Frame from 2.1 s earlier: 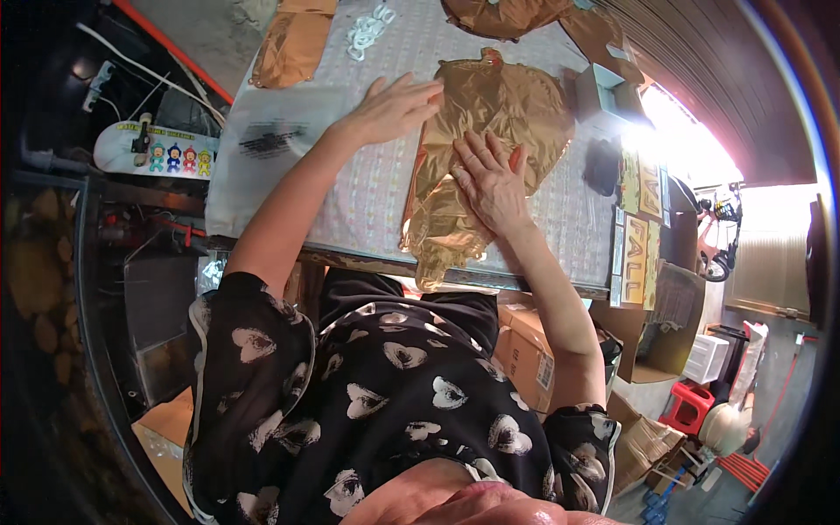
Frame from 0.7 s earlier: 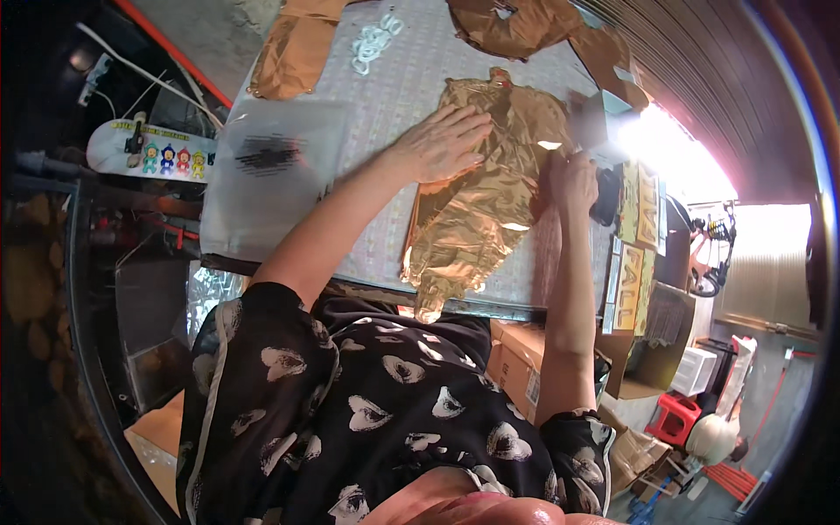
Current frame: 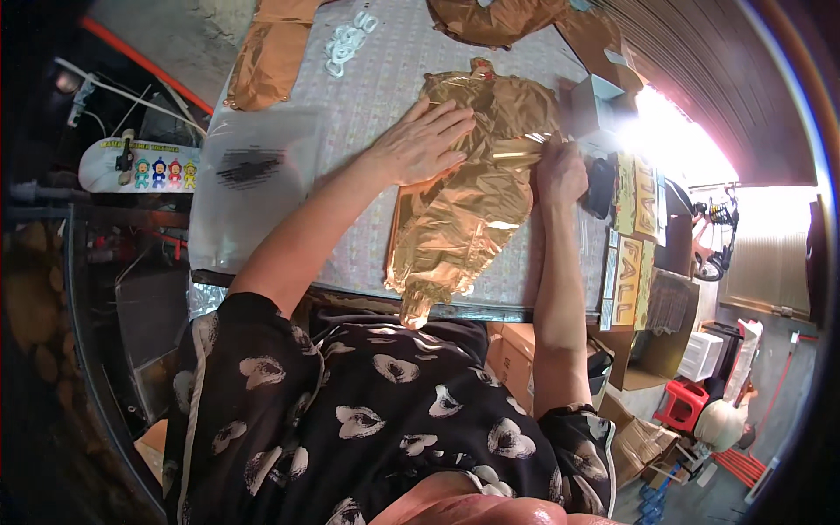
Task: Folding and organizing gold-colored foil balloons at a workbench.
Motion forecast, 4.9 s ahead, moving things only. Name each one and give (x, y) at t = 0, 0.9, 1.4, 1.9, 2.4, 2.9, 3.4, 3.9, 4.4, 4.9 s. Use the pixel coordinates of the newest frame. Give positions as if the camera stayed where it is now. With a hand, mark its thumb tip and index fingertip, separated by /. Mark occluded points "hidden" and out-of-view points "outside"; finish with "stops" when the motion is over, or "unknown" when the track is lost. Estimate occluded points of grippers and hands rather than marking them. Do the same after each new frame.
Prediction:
left hand: (459, 156)/(469, 120) (461, 154)/(468, 118) (460, 153)/(474, 122) (466, 157)/(482, 128) (463, 154)/(481, 129) (458, 150)/(477, 124) (468, 143)/(485, 121) stops
right hand: (552, 138)/(560, 151) (555, 136)/(564, 145) (553, 150)/(559, 144) (540, 101)/(549, 113) (540, 100)/(556, 99) (525, 110)/(529, 111) (526, 107)/(527, 107) (490, 93)/(491, 89) (510, 151)/(508, 120) (501, 149)/(502, 115)

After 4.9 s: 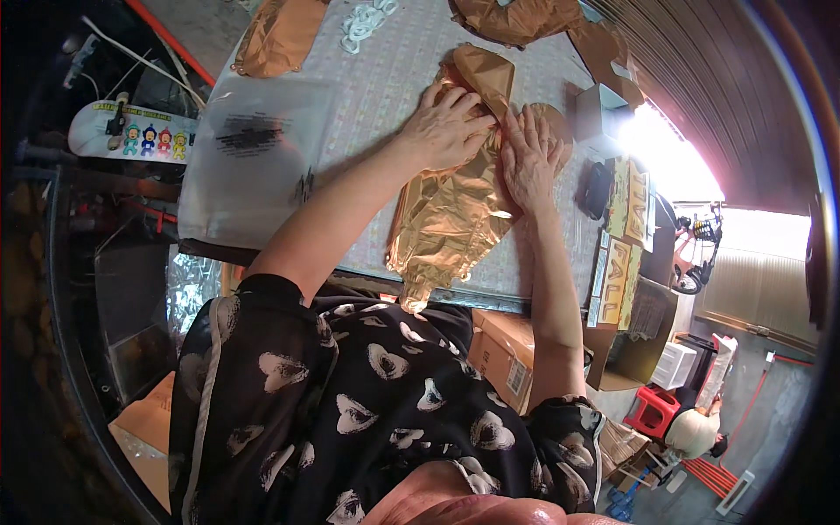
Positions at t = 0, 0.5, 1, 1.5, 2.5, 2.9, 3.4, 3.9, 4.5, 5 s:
right hand: (505, 144)/(510, 112) (506, 143)/(505, 114) (503, 141)/(503, 114) (503, 142)/(501, 116) (498, 138)/(498, 113) (502, 135)/(499, 115) (509, 100)/(505, 82) (516, 110)/(513, 90) (496, 143)/(501, 120) unknown

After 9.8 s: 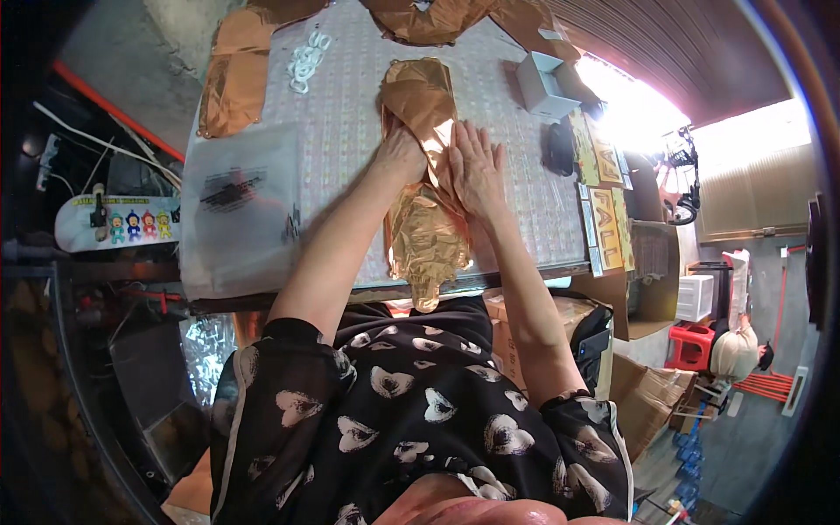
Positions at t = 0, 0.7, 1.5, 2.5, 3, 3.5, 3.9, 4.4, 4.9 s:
gold foil balloon: (430, 175) (423, 176) (416, 174) (413, 176) (422, 187) (426, 182) (428, 184) (426, 185) (421, 173)
left hand: (442, 136)/(448, 101) (438, 137)/(443, 98) (427, 141)/(437, 115) (453, 105)/(449, 97) (459, 116)/(455, 100) stops
right hand: (454, 152)/(462, 123) (446, 148)/(451, 121) (438, 143)/(445, 115) (444, 145)/(446, 120) (451, 153)/(454, 127) (424, 234)/(448, 197) (435, 249)/(463, 219) (452, 177)/(483, 146) (404, 196)/(434, 155)

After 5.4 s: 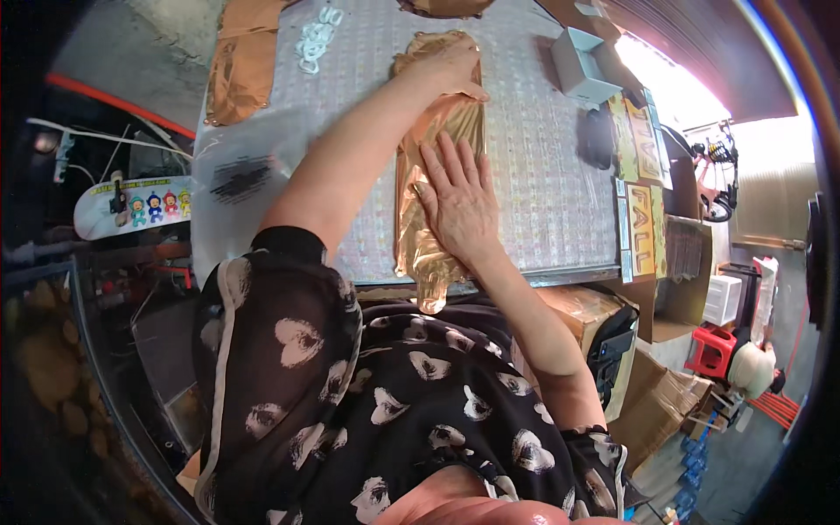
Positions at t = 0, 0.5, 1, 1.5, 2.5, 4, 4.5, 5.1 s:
gold foil balloon: (438, 155) (434, 152) (437, 159) (442, 158) (439, 163) (449, 90) stops
right hand: (420, 186)/(429, 144) (415, 182)/(424, 141) (410, 200)/(404, 158) (465, 196)/(450, 176) (486, 166)/(463, 150) (480, 142)/(482, 138) (476, 153)/(481, 149) (472, 158)/(478, 153)

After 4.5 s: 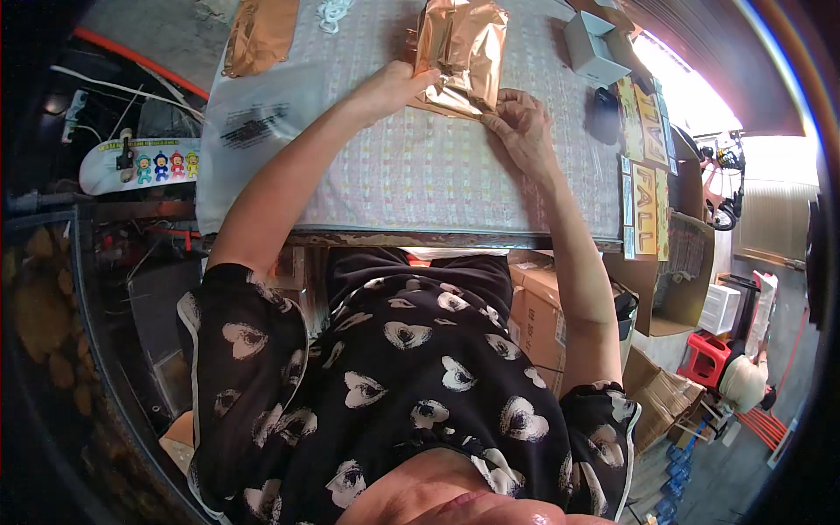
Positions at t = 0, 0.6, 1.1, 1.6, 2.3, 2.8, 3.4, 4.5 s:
gold foil balloon: (459, 55) (458, 57) (449, 65) (446, 66) (446, 69) stops
left hand: (436, 78)/(425, 87) (438, 74)/(428, 87) (414, 101)/(398, 103) (410, 101)/(400, 104) (409, 104)/(402, 107) (410, 101)/(402, 103) (412, 94)/(404, 97) (416, 96)/(409, 100)
right hand: (485, 118)/(490, 115) (481, 122)/(487, 119) (481, 113)/(489, 114) (483, 99)/(488, 105) (479, 80)/(483, 87) (477, 64)/(486, 55) (486, 70)/(485, 76) (466, 76)/(488, 54)

